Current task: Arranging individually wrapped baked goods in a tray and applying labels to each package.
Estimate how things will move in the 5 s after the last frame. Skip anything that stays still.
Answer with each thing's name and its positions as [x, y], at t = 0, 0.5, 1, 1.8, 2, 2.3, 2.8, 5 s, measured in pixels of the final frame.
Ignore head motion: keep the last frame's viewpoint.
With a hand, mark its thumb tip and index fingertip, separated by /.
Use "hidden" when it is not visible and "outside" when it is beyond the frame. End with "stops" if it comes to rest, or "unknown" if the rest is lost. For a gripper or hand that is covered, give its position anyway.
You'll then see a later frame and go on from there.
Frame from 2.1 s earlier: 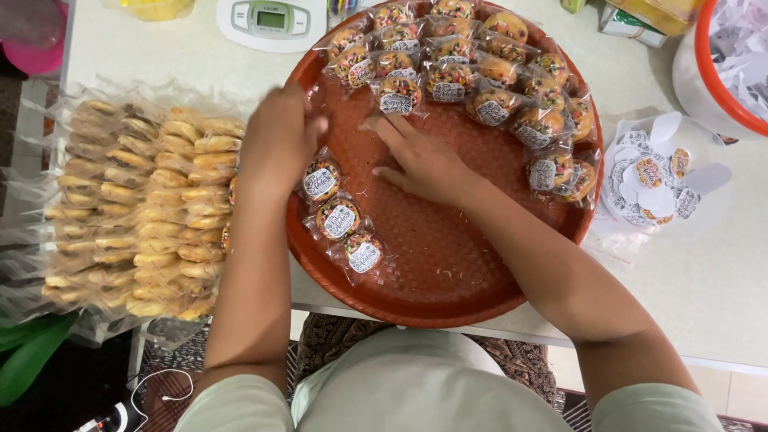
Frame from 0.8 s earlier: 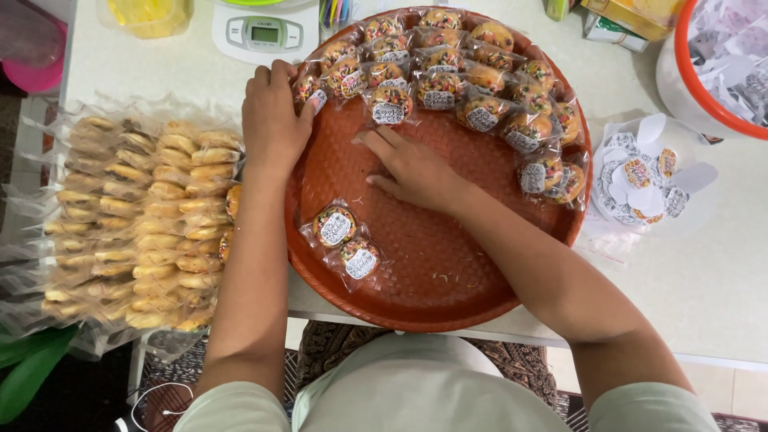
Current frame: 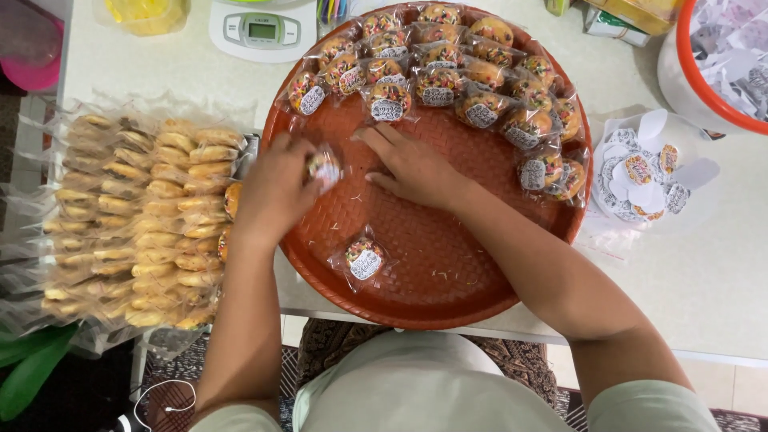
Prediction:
wrapped sprinkle donut: [322, 168] [313, 106] [313, 107] [316, 122] stops
wrapped sprinkle donut: [364, 259] [364, 259] [364, 259] [332, 179] [325, 107] [338, 99] [350, 94] [345, 108]
left hand: [322, 188]/[312, 160] [319, 117]/[299, 94] [324, 122]/[297, 93] [341, 198]/[324, 177] [328, 126]/[306, 96] [339, 116]/[320, 87] [348, 108]/[336, 84] outside
right hand: [367, 178]/[357, 140] [367, 178]/[355, 141] [369, 177]/[355, 140] [369, 176]/[361, 139] [369, 169]/[366, 128] [382, 150]/[379, 124] [389, 142]/[385, 124] [394, 161]/[392, 149]

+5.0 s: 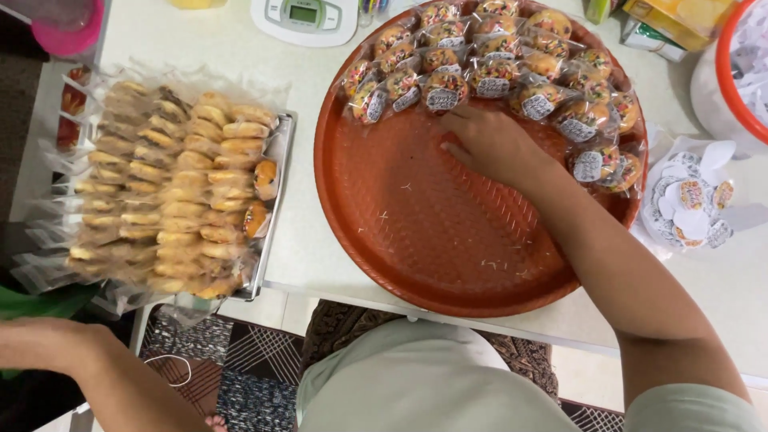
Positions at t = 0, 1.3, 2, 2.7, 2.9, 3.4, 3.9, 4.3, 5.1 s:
wrapped sprinkle donut: [266, 178] [266, 178] [305, 106] [464, 103] [514, 102] [503, 119] [512, 99] [518, 109] [507, 110]
left hand: outside [237, 163]/[229, 145] [302, 99]/[291, 87] [544, 104]/[514, 104] [534, 109]/[511, 48] [512, 139]/[503, 114] [524, 108]/[516, 90] [523, 119]/[520, 106] [513, 113]/[517, 93]
right hand: [445, 144]/[443, 133] [448, 135]/[446, 130] [455, 130]/[453, 129] [503, 126]/[506, 113] [501, 122]/[504, 95] [494, 147]/[511, 100] [705, 183]/[724, 175] [682, 205]/[710, 194] [712, 190]/[721, 183]

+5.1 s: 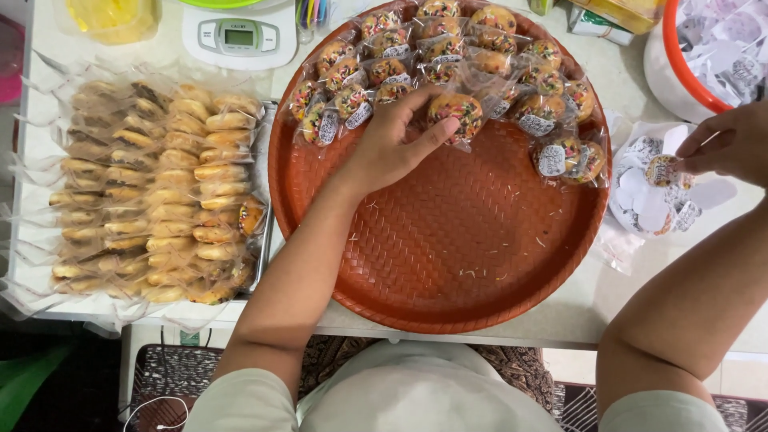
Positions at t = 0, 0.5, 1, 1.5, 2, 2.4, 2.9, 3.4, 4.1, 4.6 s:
wrapped sprinkle donut: [455, 116] [456, 114] [462, 133] [466, 139] [449, 108] [444, 120] [440, 121] [441, 127] [453, 126] [455, 126]
round printed sticker: [662, 170] [688, 158] [570, 51] [484, 134] [457, 104] [449, 121] [448, 128] [448, 137] [453, 135] [456, 135]
left hand: [454, 124]/[460, 100] [457, 124]/[461, 97] [467, 141]/[472, 132] [470, 155]/[476, 132] [447, 115]/[452, 90] [454, 139]/[451, 107] [449, 134]/[447, 115] [454, 133]/[455, 118] [447, 109]/[454, 111] [449, 114]/[435, 116]
right hand: [674, 167]/[682, 159] [698, 141]/[690, 135] [571, 47]/[574, 39] [498, 131]/[496, 120] [510, 64]/[476, 67] [455, 108]/[456, 97] [456, 114]/[464, 103] [457, 119]/[461, 111] [464, 105]/[474, 103] [464, 105]/[477, 103]

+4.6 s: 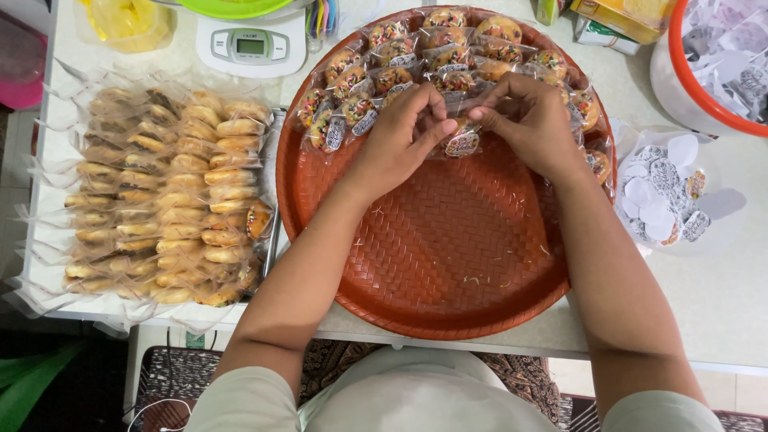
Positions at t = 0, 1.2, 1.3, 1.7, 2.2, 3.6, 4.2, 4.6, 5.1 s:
wrapped sprinkle donut: [461, 134] [446, 142] [446, 143] [446, 143] [453, 146] [463, 125] [469, 124] [462, 122] [453, 123]
round printed sticker: [462, 144] hidden hidden hidden [453, 153] [463, 134] [475, 133] [466, 132] [454, 134]
left hand: [456, 123]/[442, 125] [451, 131]/[444, 126] [450, 132]/[442, 127] [452, 133]/[449, 127] [454, 123]/[452, 124] [441, 100]/[434, 107] [452, 112]/[441, 114] [438, 100]/[439, 109] [430, 93]/[428, 114]
right hand: [470, 115]/[483, 112] [445, 132]/[451, 119] [445, 133]/[449, 125] [451, 132]/[456, 133] [505, 82]/[515, 97] [487, 96]/[489, 100] [499, 80]/[497, 96] [491, 86]/[489, 106] [481, 93]/[484, 113]

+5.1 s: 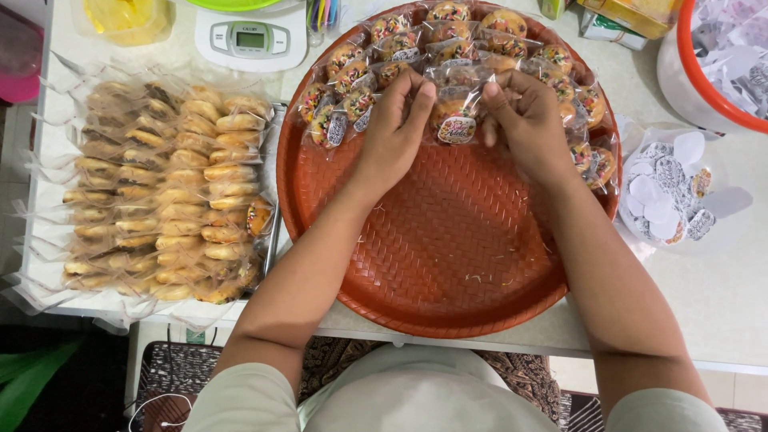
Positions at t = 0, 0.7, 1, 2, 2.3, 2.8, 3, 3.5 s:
wrapped sprinkle donut: [455, 119] [453, 106] [453, 101] [453, 110] [459, 110] [459, 105] [454, 101] [455, 109]
round printed sticker: [456, 130] hidden hidden hidden hidden hidden [458, 111] [459, 121]
left hand: [432, 88]/[430, 109] [432, 87]/[425, 108] [428, 87]/[428, 106] [429, 102]/[423, 128] [429, 107]/[444, 92] [464, 126]/[460, 88] [460, 122]/[448, 83] [453, 123]/[436, 97]
right hand: [484, 88]/[486, 108] [481, 85]/[483, 109] [482, 84]/[487, 112] [474, 97]/[482, 118] [485, 98]/[474, 113] [504, 81]/[511, 119] [484, 92]/[499, 75] [454, 132]/[463, 97]

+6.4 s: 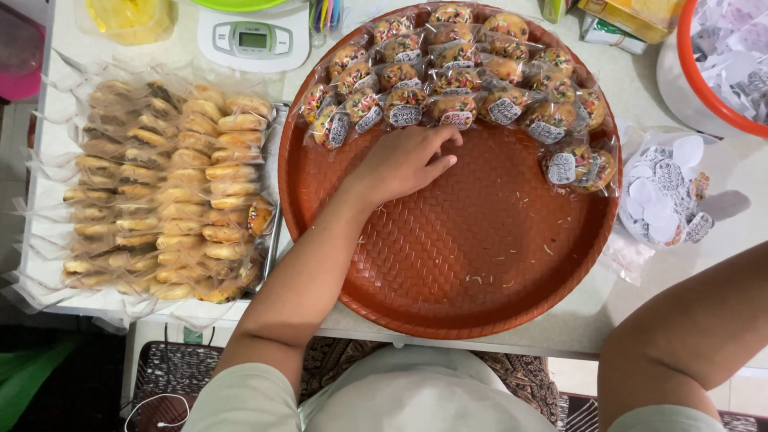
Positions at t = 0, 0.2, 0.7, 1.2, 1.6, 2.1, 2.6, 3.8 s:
wrapped pale donut: [247, 107] [247, 107] [247, 107] [247, 107] [247, 107] [248, 107] [460, 140] [464, 138]
left hand: [450, 162]/[458, 141] [450, 163]/[458, 143] [448, 164]/[457, 145] [453, 167]/[453, 158] [308, 80]/[313, 65] [215, 79]/[228, 80] [453, 116]/[448, 106] [480, 146]/[462, 130]

